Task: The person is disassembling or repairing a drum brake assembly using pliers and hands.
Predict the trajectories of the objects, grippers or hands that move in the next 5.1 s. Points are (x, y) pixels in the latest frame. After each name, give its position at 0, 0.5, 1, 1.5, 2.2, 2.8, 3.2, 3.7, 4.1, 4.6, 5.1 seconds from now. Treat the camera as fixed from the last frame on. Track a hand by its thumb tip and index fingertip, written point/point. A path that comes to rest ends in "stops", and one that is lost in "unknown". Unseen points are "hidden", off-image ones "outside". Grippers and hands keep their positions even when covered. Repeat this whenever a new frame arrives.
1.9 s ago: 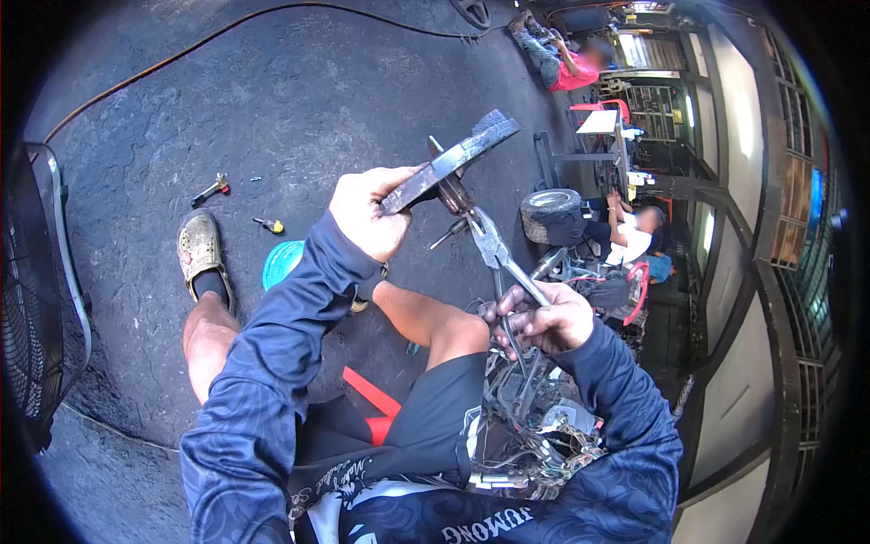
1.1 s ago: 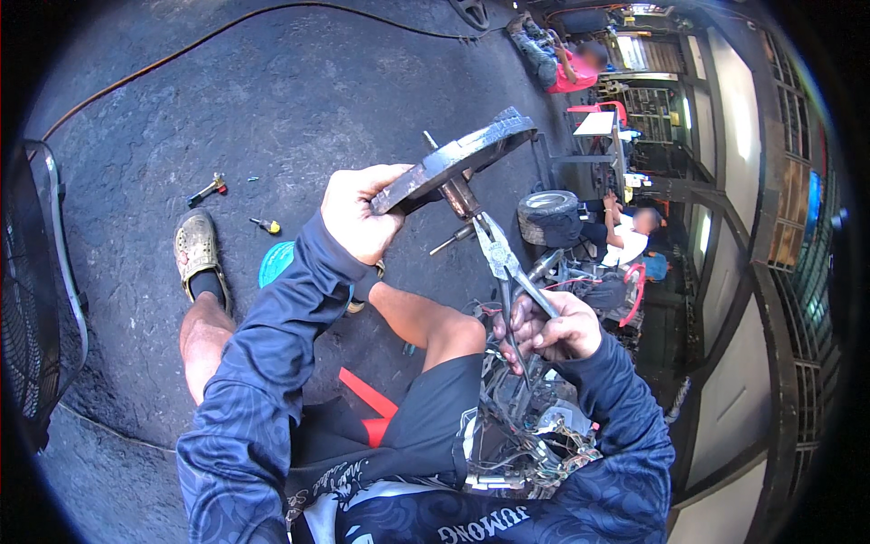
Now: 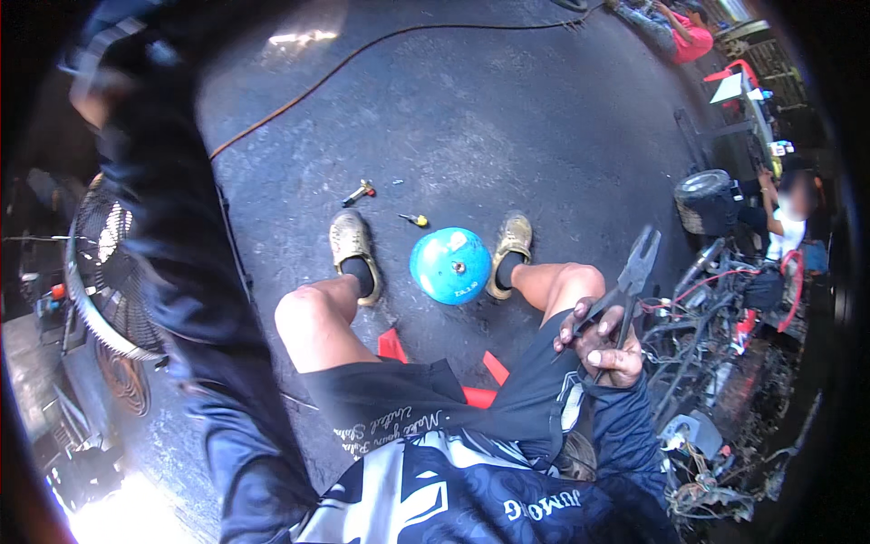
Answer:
round black metal plate with central stem: (116, 30) (248, 47) (407, 116) (459, 198) (483, 241) stops
steel pliers: (628, 286) (541, 365) (519, 381) (565, 365) (585, 277) (567, 257) (576, 252) (573, 251) (571, 249) (575, 250) (561, 245)
left hand: (242, 119)/(238, 104) (510, 389)/(523, 380) (308, 181)/(332, 155) (396, 235)/(394, 242) (441, 281)/(452, 254) (450, 278)/(465, 254) (453, 277)/(466, 255) stops
right hand: (600, 362)/(602, 324) (515, 428)/(516, 394) (501, 440)/(504, 415) (571, 417)/(574, 397) (647, 322)/(643, 288) (636, 313)/(624, 269) (656, 307)/(624, 278) (655, 301)/(623, 257) (639, 291)/(632, 260) (654, 290)/(625, 257) (624, 267)/(624, 246)

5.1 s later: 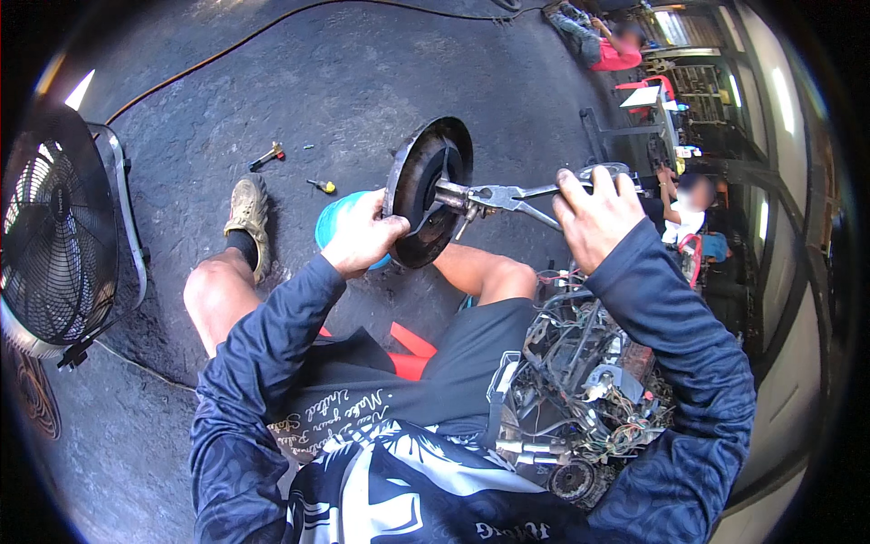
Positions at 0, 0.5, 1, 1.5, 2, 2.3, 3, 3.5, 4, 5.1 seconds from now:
steel pliers: (511, 199) (519, 208) (530, 210) (526, 207) (522, 210) (523, 204) (526, 205) (521, 201) (519, 193) (516, 193)
right hand: (571, 219)/(569, 203) (595, 242)/(565, 217) (601, 248)/(564, 230) (600, 242)/(564, 221) (599, 243)/(556, 232) (594, 242)/(568, 224) (593, 242)/(563, 223) (595, 234)/(564, 210) (586, 217)/(578, 201) (594, 224)/(573, 200)

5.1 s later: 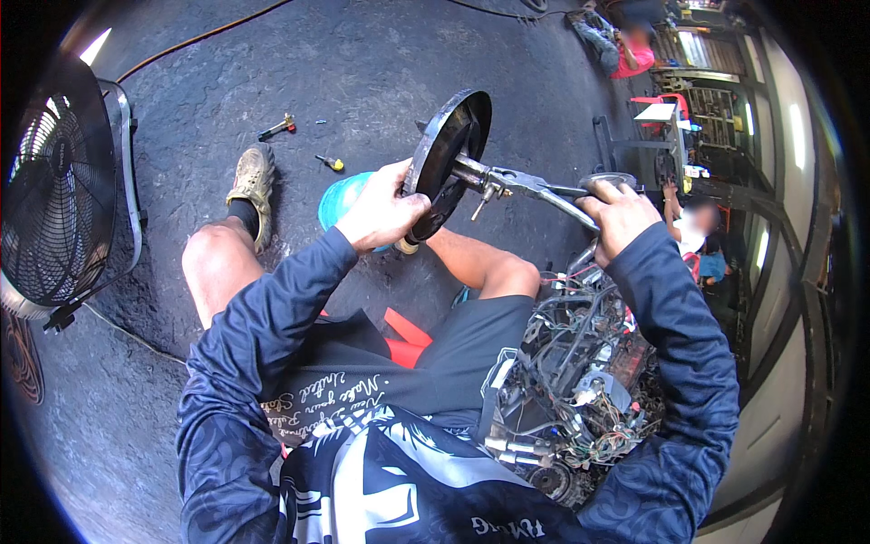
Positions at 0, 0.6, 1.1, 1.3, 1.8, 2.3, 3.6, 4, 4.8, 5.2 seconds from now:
round black metal plate with central stem: (447, 165) (434, 163) (303, 72) (317, 71) (350, 92) (358, 89) (406, 89) (376, 75) (368, 96) (381, 105)
steel pliers: (536, 186) (530, 177) (410, 197) (380, 212) (373, 218) (390, 203) (390, 203) (377, 210) (409, 196) (405, 189)
left hand: (422, 201)/(438, 175) (411, 190)/(422, 172) (305, 93)/(306, 83) (306, 92)/(308, 83) (339, 108)/(339, 102) (345, 117)/(348, 104) (385, 112)/(390, 97) (358, 98)/(364, 84) (348, 92)/(341, 88) (364, 105)/(363, 94)
right hand: (607, 227)/(589, 201) (603, 212)/(583, 184) (418, 221)/(425, 209) (385, 246)/(394, 238) (379, 246)/(388, 237) (427, 147)/(435, 142) (430, 116)/(434, 112) (384, 237)/(387, 208) (416, 259)/(403, 237) (427, 251)/(412, 223)

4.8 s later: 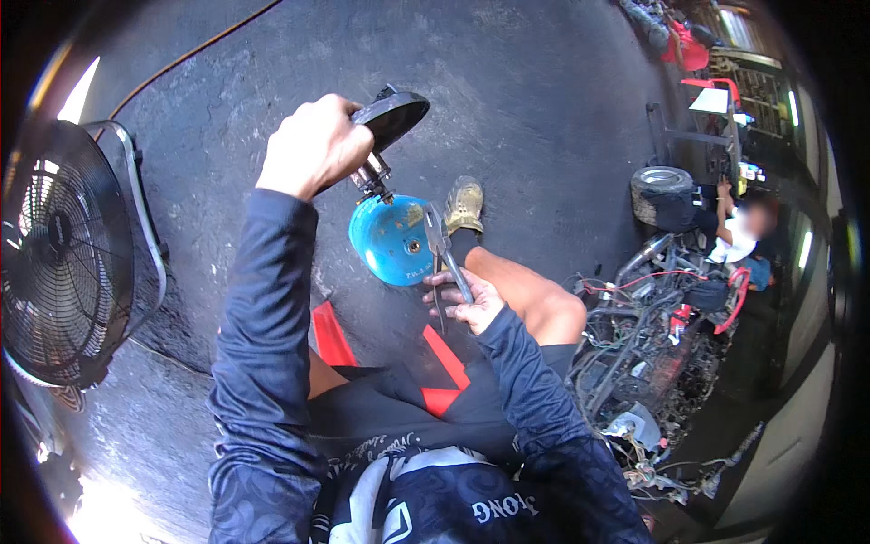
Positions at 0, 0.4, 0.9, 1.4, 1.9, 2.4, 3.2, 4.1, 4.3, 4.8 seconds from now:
round black metal plate with central stem: (381, 128) (397, 144) (410, 155) (419, 153) (419, 147) (422, 148) (437, 146) (444, 124) (439, 126) (454, 115)
steel pliers: (440, 248) (434, 252) (440, 250) (446, 248) (447, 243) (453, 244) (460, 255) (468, 245) (460, 243) (477, 248)
left hand: (352, 129)/(346, 118) (373, 148)/(373, 127) (383, 146)/(394, 124) (397, 142)/(404, 116) (402, 143)/(409, 114) (406, 148)/(413, 118) (405, 142)/(422, 111) (399, 126)/(417, 94) (397, 127)/(419, 92) (393, 120)/(418, 91)
right hand: (450, 309)/(436, 285) (462, 310)/(445, 278) (480, 317)/(461, 285) (483, 312)/(462, 285) (484, 304)/(464, 272) (494, 287)/(475, 261) (504, 324)/(482, 293) (511, 326)/(491, 291) (498, 324)/(484, 288) (525, 335)/(498, 296)

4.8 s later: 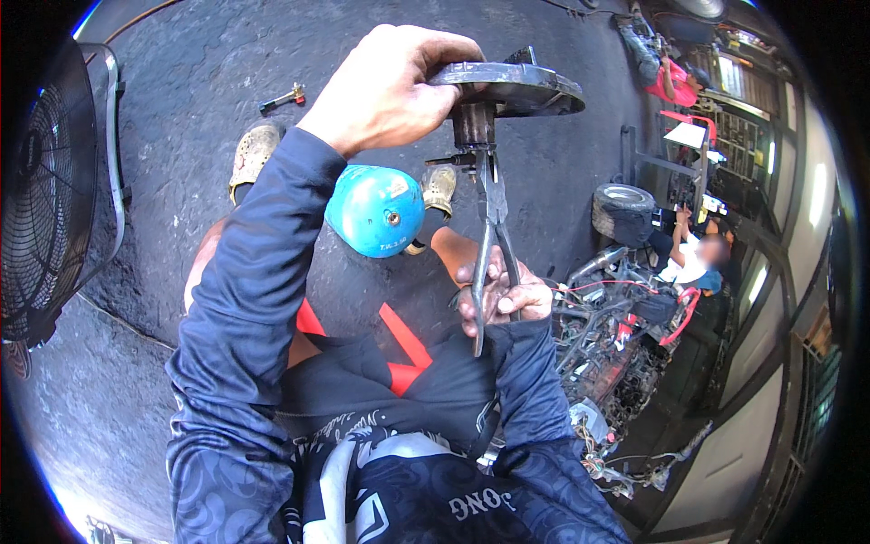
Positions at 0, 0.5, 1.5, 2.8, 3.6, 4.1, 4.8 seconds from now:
round black metal plate with central stem: (496, 91) (494, 89) (512, 84) hidden (519, 79) stops
steel pliers: (493, 215) (489, 212) (508, 222) (516, 224) (517, 226) (522, 230) (518, 224)
left hand: (438, 80)/(466, 61) (434, 82)/(466, 64) (485, 76)/(480, 68) unknown
right hand: (517, 309)/(495, 268) (498, 310)/(489, 271) (514, 327)/(502, 287) (522, 332)/(502, 288) (535, 341)/(506, 293) (530, 344)/(514, 300) (523, 343)/(504, 289)

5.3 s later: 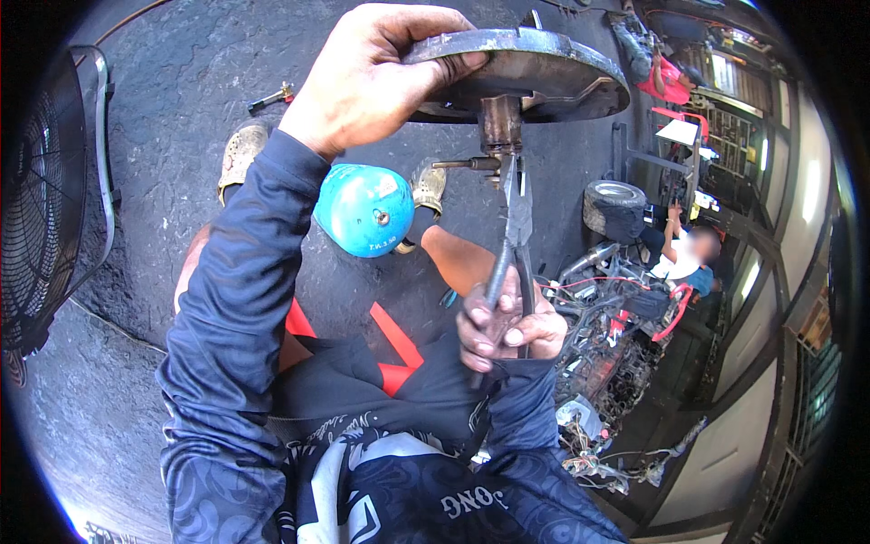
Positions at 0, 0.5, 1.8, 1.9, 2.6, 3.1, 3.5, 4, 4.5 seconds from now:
left hand: (484, 62)/(485, 60) (471, 64)/(467, 54) (472, 67)/(470, 63) (470, 70)/(466, 65) (475, 79)/(475, 70) (476, 77)/(473, 65) (476, 77)/(478, 67) stops
right hand: (532, 346)/(514, 302) (527, 347)/(525, 310) (521, 343)/(504, 295) (510, 340)/(492, 288) (517, 340)/(500, 291) (517, 344)/(496, 294) (510, 342)/(493, 292) (517, 346)/(504, 299) (517, 346)/(504, 299)

